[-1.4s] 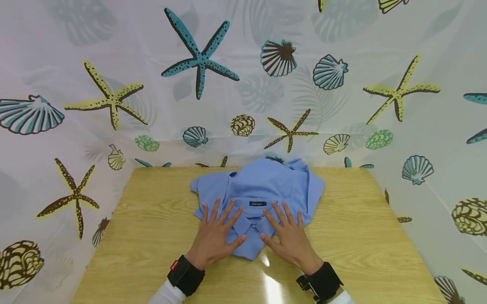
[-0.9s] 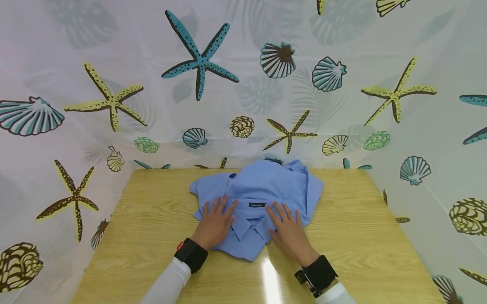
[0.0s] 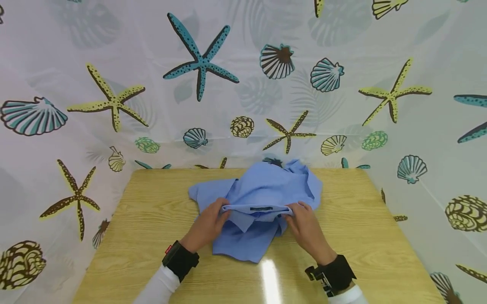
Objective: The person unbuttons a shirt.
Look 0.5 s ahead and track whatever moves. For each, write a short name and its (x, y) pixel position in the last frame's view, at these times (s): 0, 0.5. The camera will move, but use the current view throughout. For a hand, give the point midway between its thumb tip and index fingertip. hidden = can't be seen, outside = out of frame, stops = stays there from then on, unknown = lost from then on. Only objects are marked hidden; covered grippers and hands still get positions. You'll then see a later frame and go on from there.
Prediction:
light blue button-up shirt: (257, 204) (255, 215)
left hand: (233, 208) (228, 187)
right hand: (283, 209) (303, 183)

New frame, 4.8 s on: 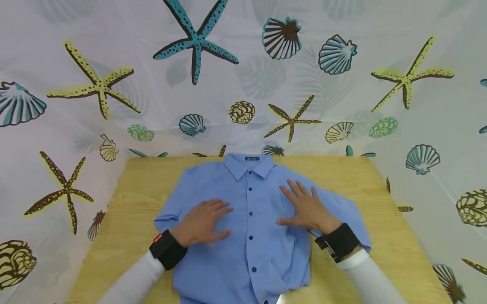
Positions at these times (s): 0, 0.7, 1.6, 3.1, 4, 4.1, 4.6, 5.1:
light blue button-up shirt: (250, 229) (251, 222) (260, 241) (261, 247) stops
left hand: (235, 217) (245, 171) (255, 206) (255, 212) (259, 209) (260, 209) (259, 211) (255, 201)
right hand: (278, 201) (252, 172) (264, 205) (262, 209) (263, 207) (264, 207) (263, 214) (270, 201)

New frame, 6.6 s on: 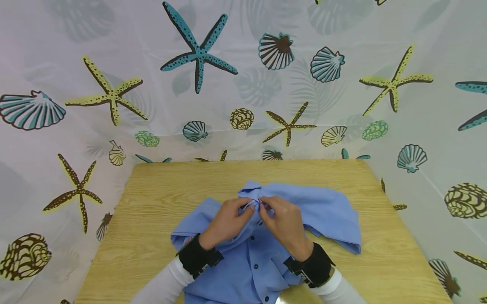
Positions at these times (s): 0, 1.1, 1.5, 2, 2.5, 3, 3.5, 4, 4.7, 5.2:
left hand: (256, 206) (257, 210) (255, 210) (248, 199) (238, 192) (258, 213) (256, 207) (257, 213) (255, 218) (256, 211)
right hand: (262, 201) (261, 208) (259, 209) (272, 198) (275, 193) (265, 191) (258, 207) (260, 212) (264, 215) (260, 213)

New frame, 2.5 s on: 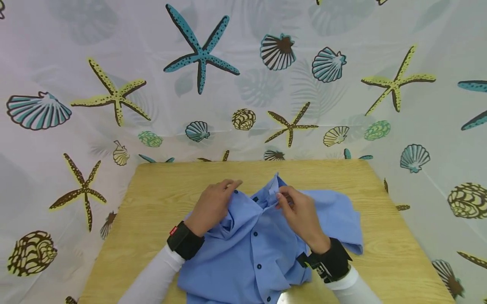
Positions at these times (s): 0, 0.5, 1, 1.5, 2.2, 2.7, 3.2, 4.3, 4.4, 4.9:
left hand: (240, 191) (260, 212) (258, 206) (259, 212) (256, 217) (258, 211) (256, 206) (234, 191) (234, 192) (258, 208)
right hand: (276, 192) (266, 190) (259, 206) (262, 211) (265, 214) (261, 212) (264, 205) (261, 211) stops

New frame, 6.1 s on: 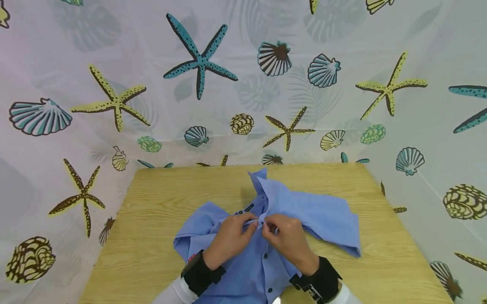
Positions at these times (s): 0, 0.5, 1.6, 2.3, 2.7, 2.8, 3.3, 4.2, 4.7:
left hand: (260, 220) (260, 214) (245, 212) (261, 219) (257, 211) (256, 211) (256, 211) (259, 221) (258, 217)

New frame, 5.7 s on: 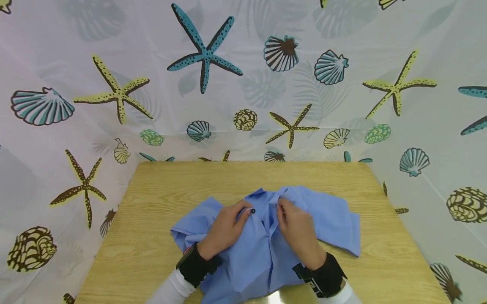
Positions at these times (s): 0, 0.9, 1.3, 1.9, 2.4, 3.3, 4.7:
left hand: (254, 207) (240, 202) (243, 199) (258, 221) (260, 223) (258, 216) (237, 281)
right hand: (278, 205) (258, 223) (259, 220) (263, 217) (264, 221) (260, 219) (288, 261)

